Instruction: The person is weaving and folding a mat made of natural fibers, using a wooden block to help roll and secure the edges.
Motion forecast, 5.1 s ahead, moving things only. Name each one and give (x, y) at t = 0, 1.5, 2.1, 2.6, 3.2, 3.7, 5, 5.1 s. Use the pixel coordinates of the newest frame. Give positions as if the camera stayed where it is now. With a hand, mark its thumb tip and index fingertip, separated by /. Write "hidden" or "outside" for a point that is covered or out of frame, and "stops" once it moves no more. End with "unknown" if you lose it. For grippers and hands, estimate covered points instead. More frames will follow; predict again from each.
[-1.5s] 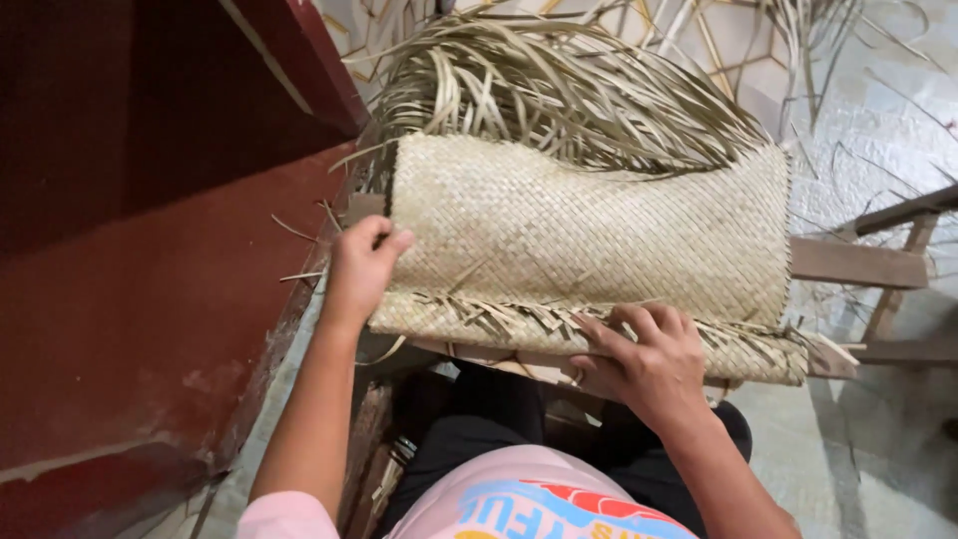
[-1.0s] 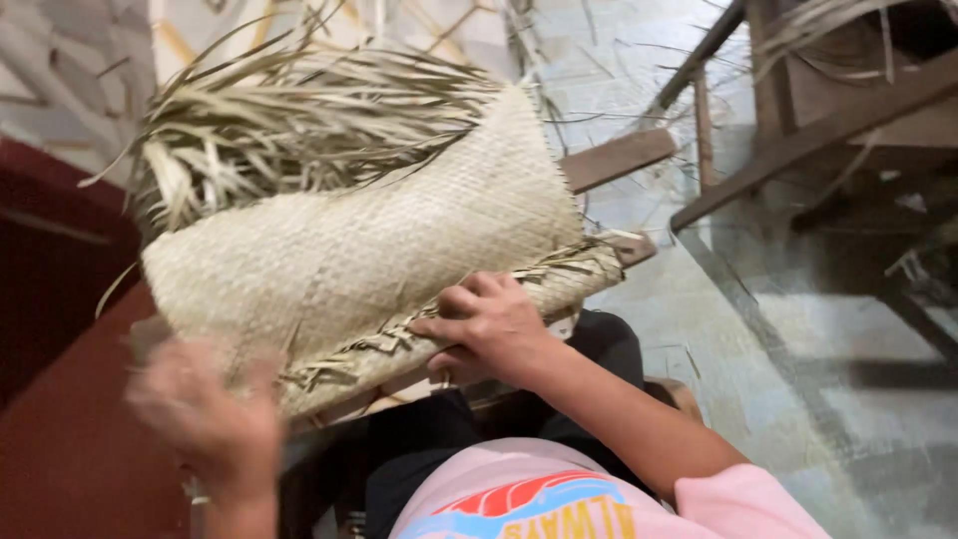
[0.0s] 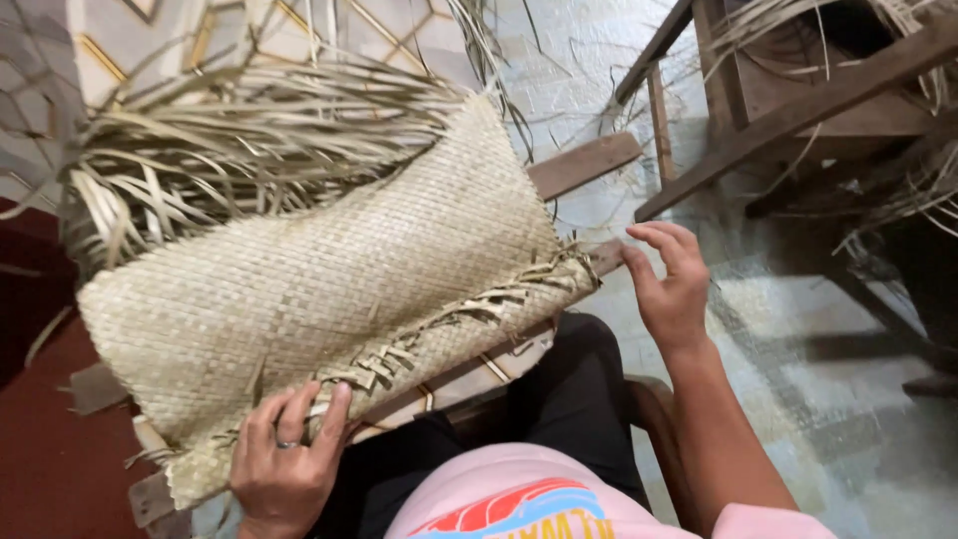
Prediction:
woven straw mat with loose strands: (329, 292) (329, 269) (318, 273) (312, 266) (305, 269) (306, 293) (299, 351) (301, 344)
narrow wooden stick: (606, 256) hidden (599, 255) (590, 242) (593, 239) (594, 253) (578, 288) (580, 279)
left hand: (335, 407)/(348, 387) (308, 378)/(309, 351) (320, 390)/(309, 357) (312, 368)/(298, 330) (320, 374)/(309, 334) (313, 379)/(284, 359) (335, 422)/(299, 384) (339, 411)/(290, 377)
right hand: (620, 247)/(625, 231) (518, 277)/(541, 252) (502, 326)/(503, 263) (468, 315)/(485, 264) (468, 310)/(487, 270) (463, 302)/(495, 277) (431, 377)/(434, 322) (429, 372)/(435, 314)

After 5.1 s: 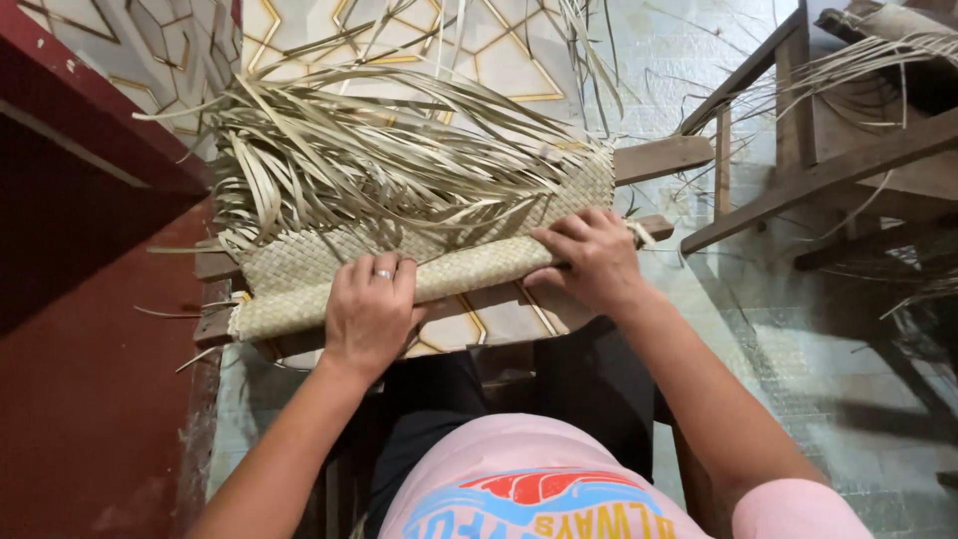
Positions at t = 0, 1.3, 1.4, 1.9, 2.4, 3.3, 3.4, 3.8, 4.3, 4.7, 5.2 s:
woven straw mat with loose strands: (422, 237) (419, 246) (417, 244) (419, 236) (416, 240) (417, 241) (421, 237) (428, 226) (413, 175) (410, 159) (422, 189)
narrow wooden stick: (656, 229) (653, 227) (649, 221) (649, 218) (643, 201) (640, 198) (640, 193) (646, 165) (623, 115) (609, 107) (636, 157)
long flat wooden slat: (662, 159) (662, 159) (662, 159) (662, 159) (662, 159) (662, 159) (662, 159) (662, 159) (662, 159) (462, 212) (468, 289)
left hand: (435, 304)/(408, 261) (409, 281)/(412, 267) (407, 280)/(410, 269) (411, 296)/(404, 263) (419, 297)/(398, 259) (403, 264)/(402, 243) (402, 263)/(405, 244) (400, 251)/(410, 227) (432, 226)/(412, 148) (437, 183)/(412, 142) (417, 222)/(416, 169)
right hand: (520, 277)/(533, 232) (477, 298)/(469, 253) (470, 298)/(463, 254) (464, 273)/(471, 252) (475, 273)/(463, 243) (454, 272)/(459, 228) (456, 263)/(459, 222) (461, 245)/(454, 215) (464, 185)/(461, 172) (471, 221)/(473, 174) (501, 283)/(500, 238)

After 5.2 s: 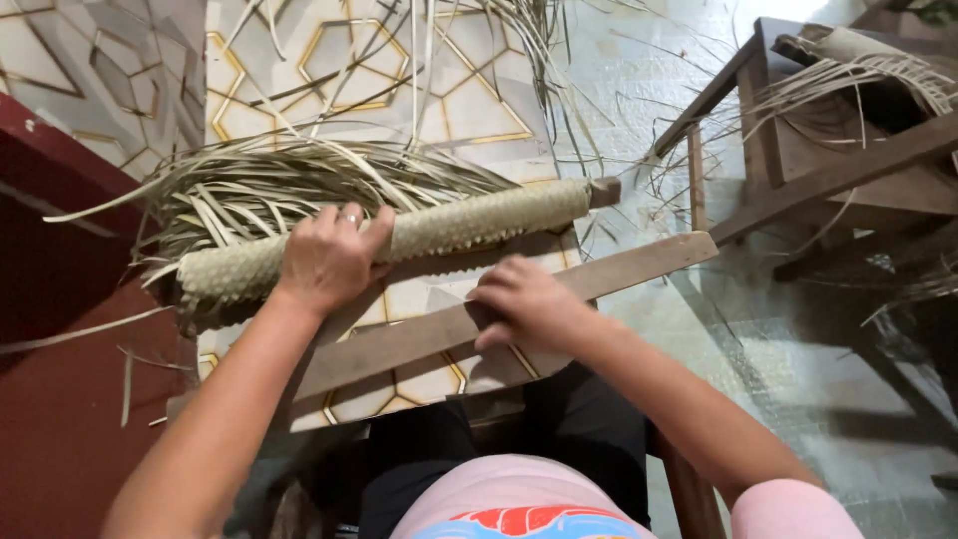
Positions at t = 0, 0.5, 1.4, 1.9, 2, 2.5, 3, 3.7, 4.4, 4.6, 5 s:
woven straw mat with loose strands: (392, 234) (389, 251) (375, 243) (365, 253) (366, 258) (374, 262) (375, 260) (388, 262) (390, 271) (386, 270) (385, 262)
narrow wooden stick: (605, 192) (622, 232) (603, 209) (593, 195) (590, 196) (582, 196) (595, 189) hidden hidden hidden hidden
left hand: (389, 265)/(385, 214) (377, 244)/(384, 232) (393, 275)/(384, 229) (395, 276)/(390, 232) (398, 280)/(393, 234) (396, 270)/(433, 243) (446, 278)/(471, 244) (446, 257)/(480, 245) (450, 257)/(495, 249) (448, 247)/(501, 245) (441, 242)/(498, 238)
right hand: (477, 326)/(474, 279) (534, 227)/(538, 234) (546, 241)/(537, 200) (503, 237)/(487, 217) (504, 239)/(487, 221) (479, 244)/(486, 222) (470, 241)/(478, 209) (580, 197)/(579, 188) (583, 194)/(582, 192) (582, 202)/(581, 202) (589, 213)/(593, 198)

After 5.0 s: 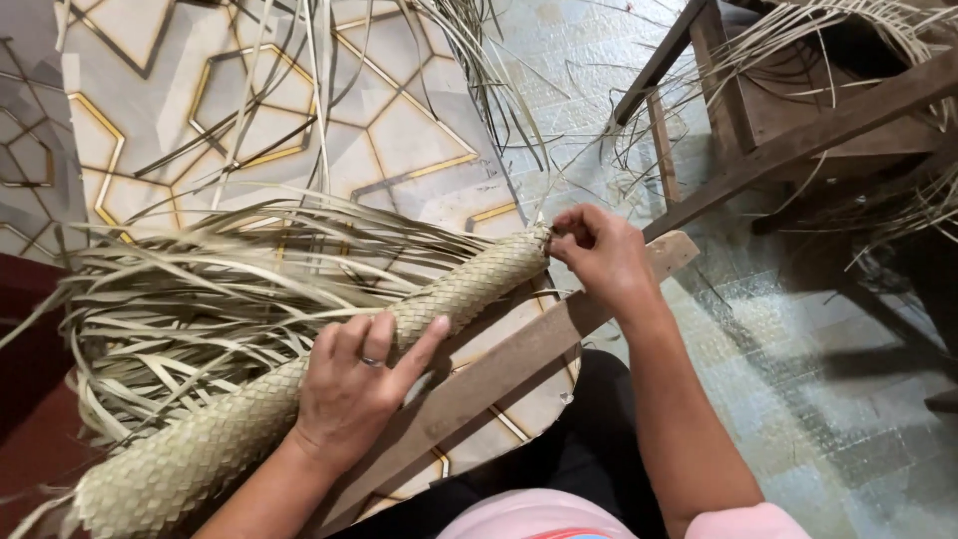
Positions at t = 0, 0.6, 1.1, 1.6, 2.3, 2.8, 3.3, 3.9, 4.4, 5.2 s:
woven straw mat with loose strands: (322, 367) (335, 367) (356, 372) (364, 375) (385, 369) (373, 371) (359, 375) (357, 369) (357, 359) (388, 354)
left hand: (385, 330)/(449, 321) (423, 348)/(405, 296) (417, 332)/(432, 321) (456, 377)/(458, 322) (466, 328)/(519, 271) (473, 306)/(539, 277) (487, 312)/(543, 270) (518, 333)/(549, 261) (514, 327)/(541, 255) (547, 315)/(552, 245)
right hand: (553, 249)/(554, 230) (551, 233)/(555, 220) (568, 248)/(563, 244) (577, 257)/(569, 243) (571, 273)/(565, 258) (575, 270)/(569, 256) (569, 273)/(561, 262) (577, 274)/(559, 268) (558, 288)/(549, 255) (575, 263)/(578, 249)

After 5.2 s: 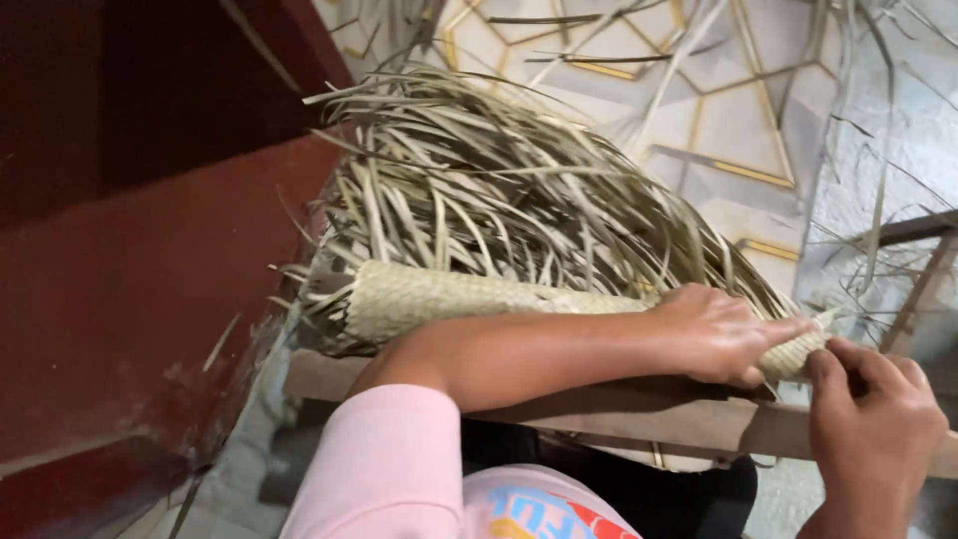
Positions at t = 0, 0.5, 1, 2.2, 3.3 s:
woven straw mat with loose strands: (561, 307) (523, 302) (522, 286) (528, 273) (572, 293)
left hand: (760, 380)/(812, 319) (753, 381)/(764, 316) (707, 321)/(737, 297) (680, 310)/(680, 288) (730, 320)/(807, 321)
right hand: (824, 353)/(833, 341) (754, 385)/(774, 320) (753, 376)/(765, 330) (767, 346)/(769, 301) (834, 289)/(811, 310)

